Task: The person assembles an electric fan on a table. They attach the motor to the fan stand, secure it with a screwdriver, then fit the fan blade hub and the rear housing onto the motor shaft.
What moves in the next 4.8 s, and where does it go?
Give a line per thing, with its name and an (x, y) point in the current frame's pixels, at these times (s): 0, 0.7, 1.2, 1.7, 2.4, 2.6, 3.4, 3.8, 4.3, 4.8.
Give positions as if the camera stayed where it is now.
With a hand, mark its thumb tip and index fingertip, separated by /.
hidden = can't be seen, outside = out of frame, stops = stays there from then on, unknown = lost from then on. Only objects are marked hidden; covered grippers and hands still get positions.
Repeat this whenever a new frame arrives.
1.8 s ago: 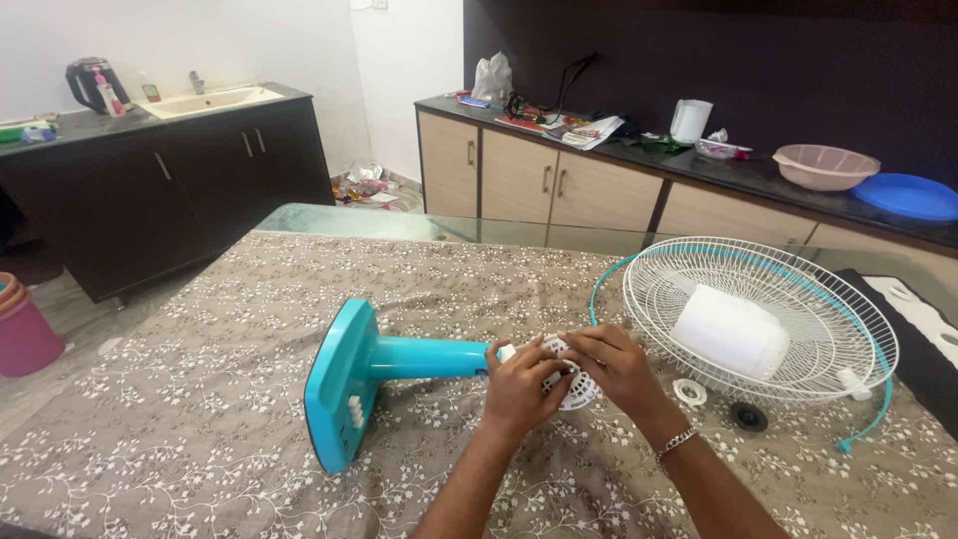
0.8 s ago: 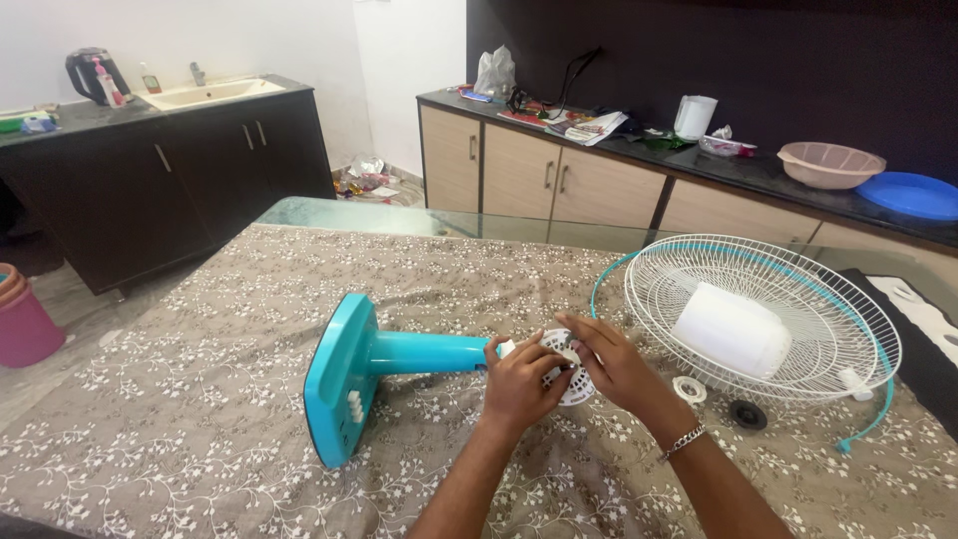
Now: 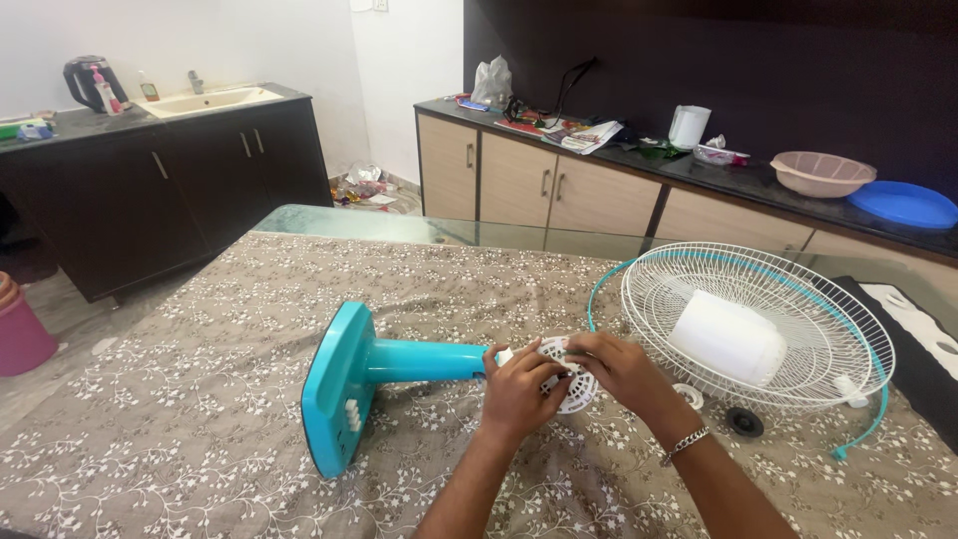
green-handled screwdriver: hidden hidden (633, 301) hidden hidden hidden (723, 293) (650, 386) (626, 400) (625, 381)
right hand: (572, 363)/(570, 344) (577, 357)/(569, 340) (629, 307)/(637, 291) outside (942, 477)/outside outside (764, 261)/(727, 282) (629, 402)/(634, 395) (626, 412)/(625, 411) (606, 383)/(603, 375)

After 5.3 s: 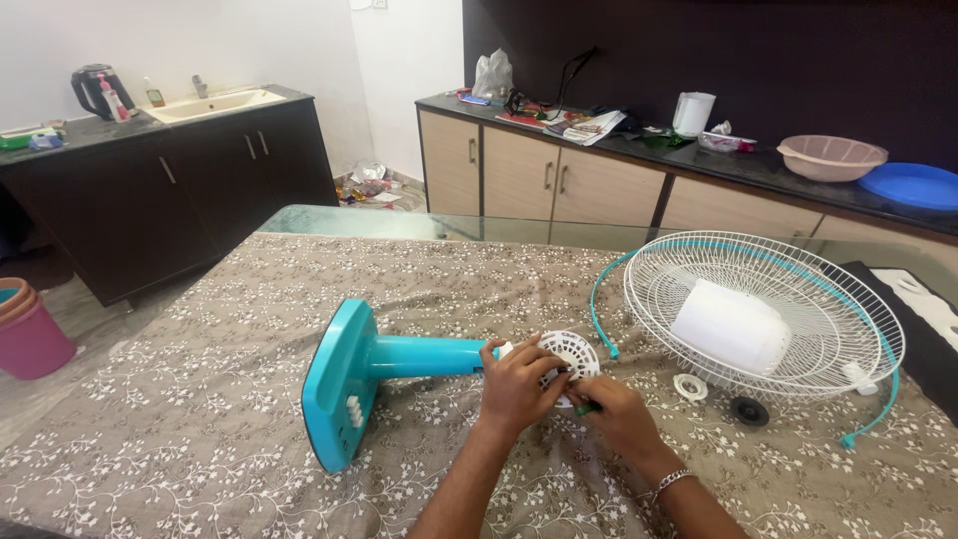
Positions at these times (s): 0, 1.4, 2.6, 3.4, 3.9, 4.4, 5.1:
green-handled screwdriver: (588, 404) (583, 411) (614, 385) (606, 389) (597, 388) (592, 387) (574, 384)
right hand: (573, 403)/(574, 392) (571, 406)/(573, 392) (602, 388)/(598, 379) (593, 393)/(594, 382) (584, 397)/(593, 374) (589, 399)/(597, 373) (573, 403)/(569, 385)

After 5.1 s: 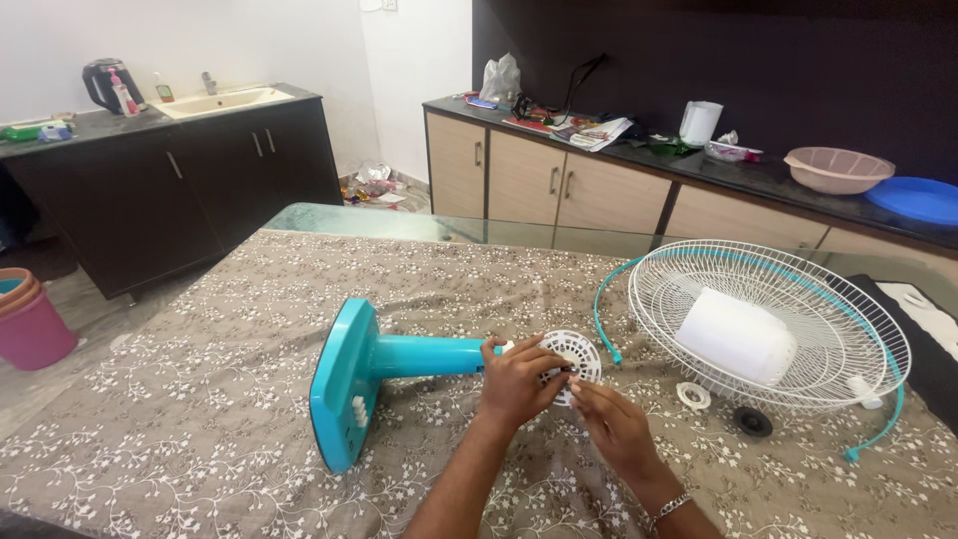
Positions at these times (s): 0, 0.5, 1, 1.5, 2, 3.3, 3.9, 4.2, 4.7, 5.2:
right hand: (575, 408)/(571, 389) (570, 404)/(566, 387) (581, 391)/(576, 370) (579, 388)/(571, 370) (582, 389)/(584, 370) (571, 397)/(574, 381) (578, 394)/(578, 372) (585, 396)/(578, 377) (585, 388)/(581, 367) (571, 397)/(563, 381)

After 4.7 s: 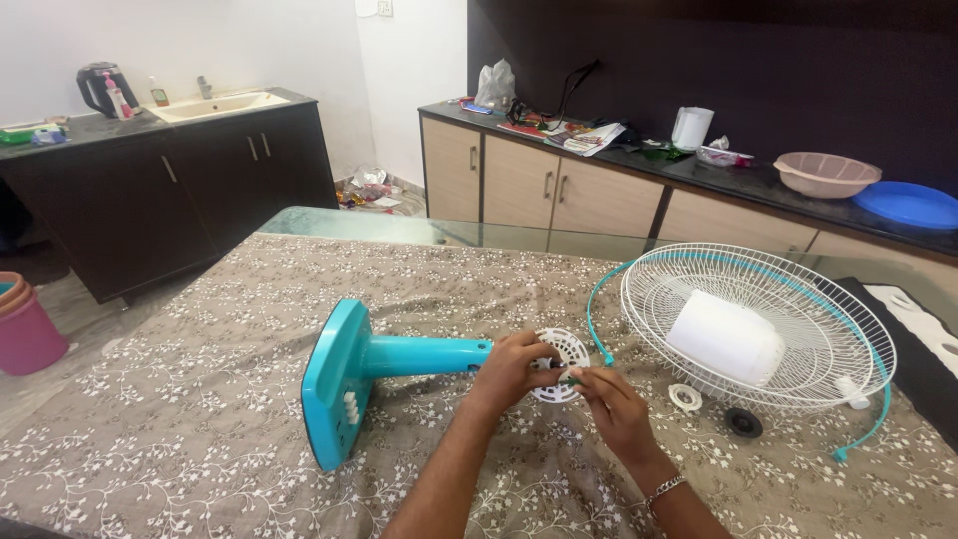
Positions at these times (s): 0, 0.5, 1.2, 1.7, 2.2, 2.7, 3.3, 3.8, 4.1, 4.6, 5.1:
green-handled screwdriver: (569, 380) (561, 384) (568, 381) (567, 381) (566, 382) (567, 383) (574, 391) (646, 366) (658, 376) (648, 403) (632, 387)
right hand: (579, 391)/(574, 370) (564, 400)/(556, 383) (575, 396)/(572, 374) (576, 399)/(570, 378) (575, 396)/(567, 375) (568, 402)/(567, 382) (564, 399)/(576, 381) (636, 357)/(626, 361) (631, 385)/(639, 392) (635, 420)/(637, 421) (623, 394)/(620, 388)

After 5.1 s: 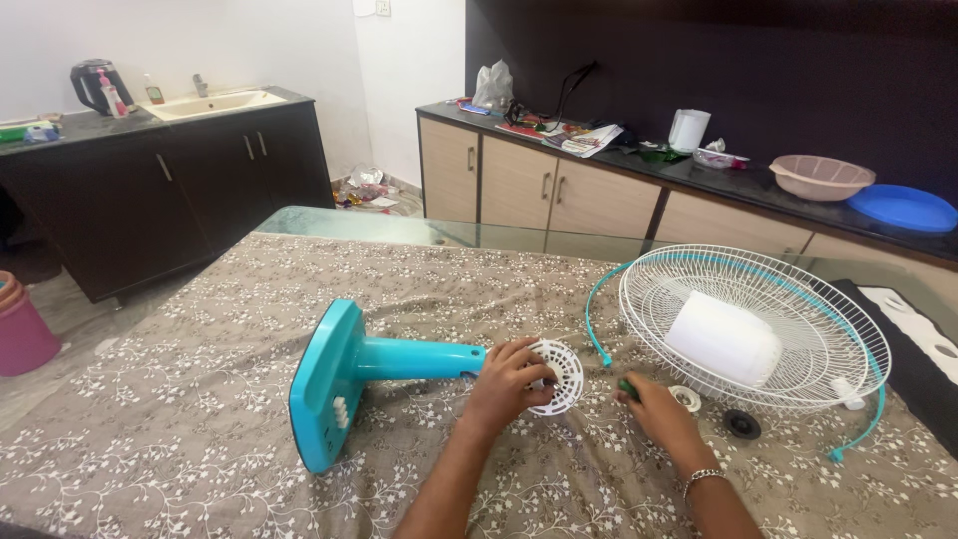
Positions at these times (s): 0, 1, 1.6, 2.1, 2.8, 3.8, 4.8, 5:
green-handled screwdriver: (629, 389) (582, 393) (584, 394) (578, 398) stops
right hand: (620, 396)/(617, 390) (570, 393)/(568, 381) (573, 397)/(571, 380) (569, 402)/(568, 381) (570, 412)/(568, 385) (566, 398)/(566, 378) stops

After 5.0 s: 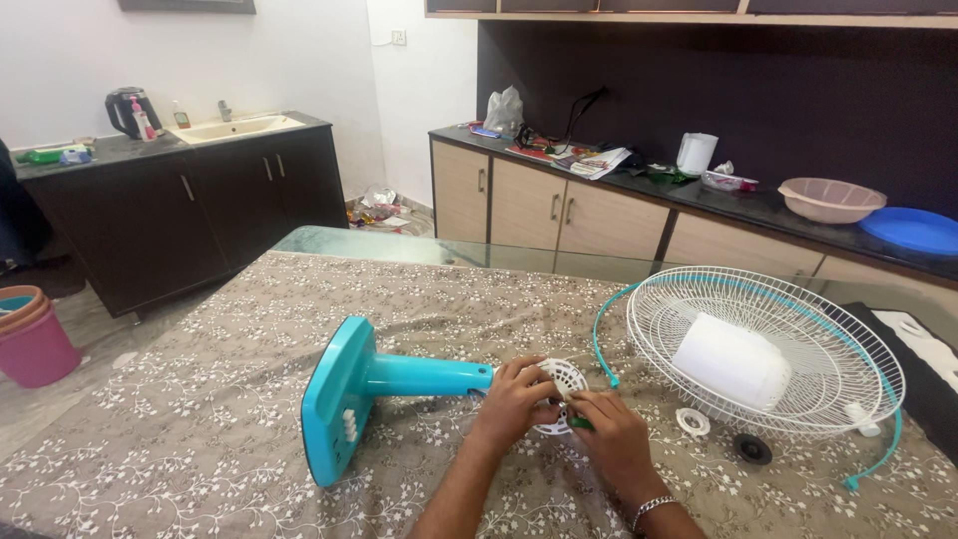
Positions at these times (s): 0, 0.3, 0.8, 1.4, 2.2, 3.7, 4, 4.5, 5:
green-handled screwdriver: (578, 419) (584, 422) (592, 417) (590, 413) (597, 412) (632, 388) (613, 407) (605, 407) (599, 405)
right hand: (572, 424)/(572, 399) (574, 421)/(574, 399) (574, 413)/(579, 396) (571, 408)/(573, 397) (575, 404)/(577, 398) (617, 396)/(610, 388) (598, 412)/(595, 400) (592, 414)/(592, 398) (585, 414)/(594, 387)

